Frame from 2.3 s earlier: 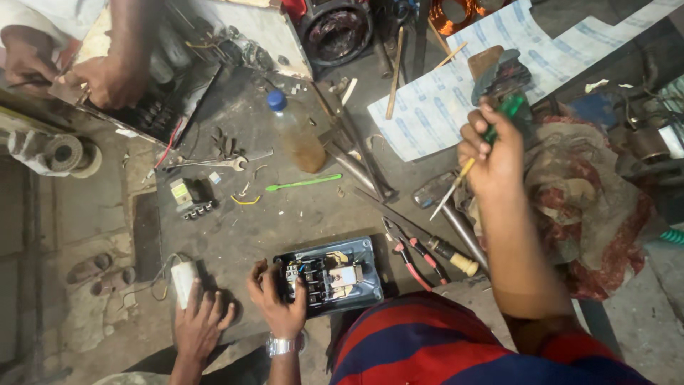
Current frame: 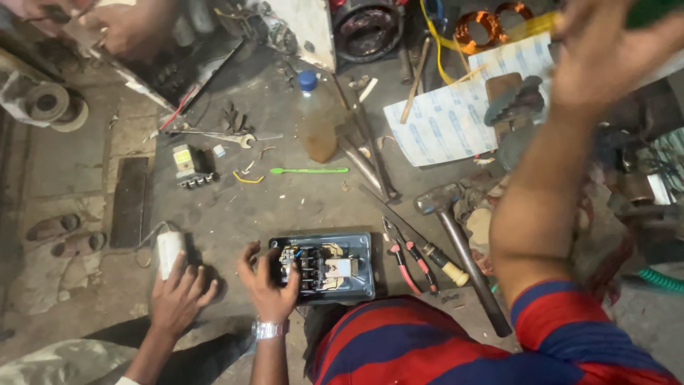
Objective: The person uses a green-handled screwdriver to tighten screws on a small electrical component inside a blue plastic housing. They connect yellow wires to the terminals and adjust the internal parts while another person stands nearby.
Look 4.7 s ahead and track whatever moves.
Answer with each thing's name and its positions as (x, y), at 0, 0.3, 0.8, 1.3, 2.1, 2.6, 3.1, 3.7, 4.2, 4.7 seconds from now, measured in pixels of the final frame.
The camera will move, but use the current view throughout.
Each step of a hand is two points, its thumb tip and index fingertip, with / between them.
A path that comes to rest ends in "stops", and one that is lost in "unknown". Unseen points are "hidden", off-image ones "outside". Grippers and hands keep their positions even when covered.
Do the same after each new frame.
green-handled screwdriver: hidden (488, 206) (338, 314) (351, 265) (325, 260) (319, 267) (430, 218) (391, 264) (377, 258) (407, 222)
blue housing with electrical switchgear: (322, 267) (325, 264) (319, 265) (296, 272) stops
long yellow twin wire: hidden (534, 131) (386, 243) (274, 200) (321, 188) (332, 185) (302, 210) (303, 204) (310, 200) (312, 197)
left hand: (293, 265)/(275, 248) (300, 263)/(284, 246) (287, 303)/(308, 277) (255, 296)/(251, 283) (278, 286)/(279, 282) (287, 296)/(284, 274) (286, 273)/(284, 264) (308, 278)/(305, 270) (317, 284)/(317, 268) (317, 287)/(318, 270)

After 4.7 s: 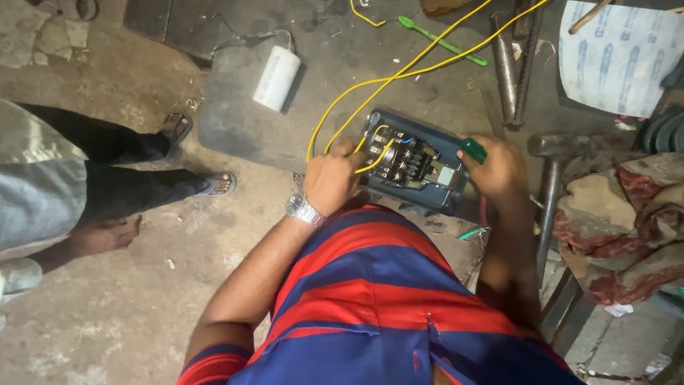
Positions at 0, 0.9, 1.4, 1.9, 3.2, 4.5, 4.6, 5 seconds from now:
green-handled screwdriver: (473, 152) (593, 200) (508, 209) (472, 187) (450, 178) (422, 181) stops
long yellow twin wire: (391, 78) (393, 73) (396, 76) (405, 74) (405, 72) (400, 73) stops
left hand: (354, 176)/(363, 161) (380, 183)/(379, 176) (385, 186)/(384, 172) (385, 183)/(382, 172) (386, 181)/(388, 169) (381, 180)/(384, 165) (381, 179)/(384, 165) (373, 178)/(377, 162)
right hand: (463, 152)/(465, 134) (560, 173)/(558, 175) (554, 224)/(517, 215) (528, 208)/(464, 194) (476, 196)/(437, 179) (434, 191)/(432, 178) (431, 194)/(431, 181) (425, 205)/(429, 179)

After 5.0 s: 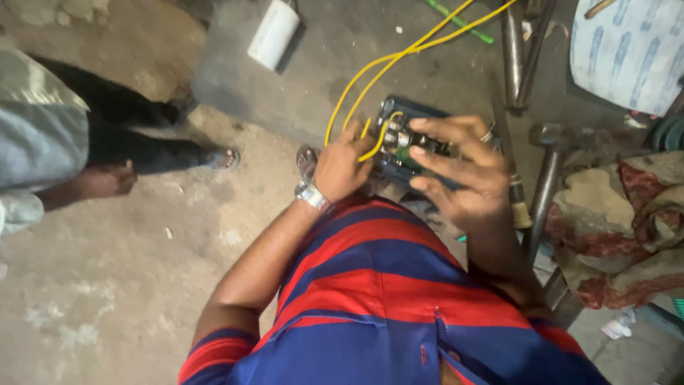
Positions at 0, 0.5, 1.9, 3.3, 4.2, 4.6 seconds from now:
green-handled screwdriver: (413, 155) (413, 154) (409, 133) (406, 127) stops
long yellow twin wire: (404, 53) (404, 55) (414, 51) (424, 56) stops
left hand: (369, 160)/(375, 143) (378, 154)/(379, 136) (386, 155)/(375, 132) (374, 148)/(376, 145) (369, 150)/(372, 146) (368, 152)/(375, 140)
right hand: (412, 180)/(418, 152) (420, 171)/(420, 149) (413, 136)/(415, 117) (404, 127)/(406, 106) stops

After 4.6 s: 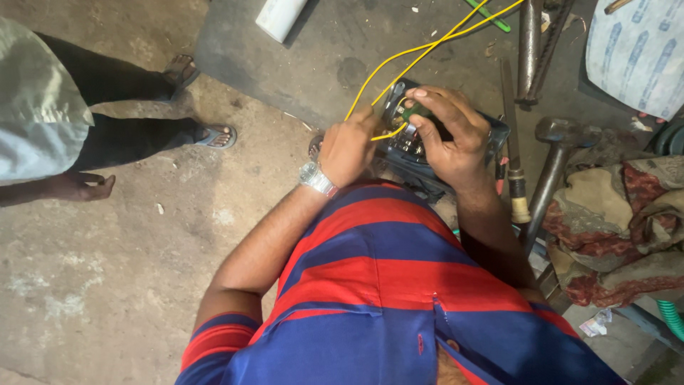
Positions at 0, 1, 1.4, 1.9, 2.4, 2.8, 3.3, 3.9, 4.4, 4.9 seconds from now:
green-handled screwdriver: (417, 112) (415, 111) (415, 111) (449, 121) (441, 139) (437, 133) (434, 134) (423, 140) (431, 136) (426, 132)
long yellow twin wire: (436, 44) (432, 45) (427, 45) (433, 40) (436, 40) (442, 36) stops
left hand: (371, 138)/(378, 126) (374, 137)/(388, 123) (376, 134)/(392, 123) (383, 137)/(391, 124) (384, 134)/(389, 127) (385, 133)/(392, 123) (384, 128)/(390, 118) (383, 131)/(394, 116) (384, 132)/(392, 122) (383, 134)/(390, 124)
right hand: (411, 113)/(418, 91) (413, 113)/(420, 89) (411, 114)/(418, 91) (471, 138)/(499, 113) (466, 154)/(490, 132) (452, 138)/(472, 113) (439, 143)/(459, 123) (431, 149)/(435, 138) (445, 145)/(446, 119) (436, 138)/(438, 115)

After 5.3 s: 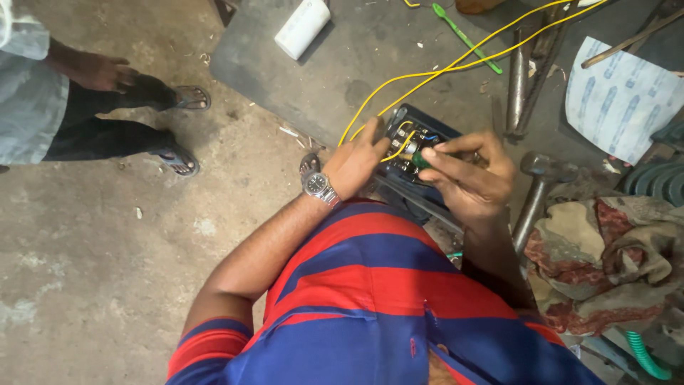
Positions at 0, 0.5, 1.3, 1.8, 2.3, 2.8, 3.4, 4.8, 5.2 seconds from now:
green-handled screwdriver: (421, 158) (417, 157) (436, 145) (424, 157) (425, 164) (429, 167) (432, 161) (421, 171) (416, 171)
long yellow twin wire: (440, 73) (439, 73) (447, 67) (451, 66) (450, 66) (452, 63) (451, 66) stops
left hand: (373, 157)/(384, 144) (376, 159)/(386, 146) (378, 164)/(387, 145) (384, 163)/(389, 145) (388, 162)/(392, 142) (394, 157)/(401, 133) (391, 164)/(395, 143) (386, 159)/(393, 142) (383, 159)/(396, 139)
right hand: (425, 168)/(429, 147) (431, 165)/(426, 146) (454, 146)/(453, 122) (438, 162)/(432, 148) (428, 176)/(426, 168) (454, 181)/(444, 173) (438, 173)/(448, 158) (430, 180)/(428, 180) (417, 186)/(432, 182)

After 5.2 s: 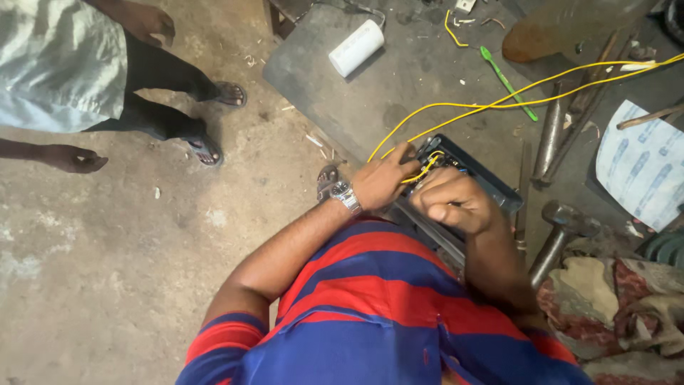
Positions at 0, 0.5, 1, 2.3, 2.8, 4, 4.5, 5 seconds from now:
green-handled screwdriver: (438, 199) (441, 191) (438, 206) (468, 170) (439, 205) (435, 188) (418, 183) (445, 196)
long yellow twin wire: (483, 107) (483, 105) (481, 110) (477, 108) (467, 112) (437, 90) (444, 93) (444, 90)
left hand: (404, 182)/(420, 166) (404, 182)/(416, 162) (400, 185)/(413, 170) (391, 175)/(398, 148) (376, 170)/(388, 158) (388, 147)/(393, 144) (385, 145)/(381, 146) (383, 143)/(379, 144)
right hand: (438, 213)/(452, 212) (436, 190)/(431, 191) (424, 208)/(420, 200) (435, 155)/(439, 144) (418, 194)/(422, 189) (421, 176)/(424, 169) (407, 176)/(410, 152) (407, 180)/(401, 159)

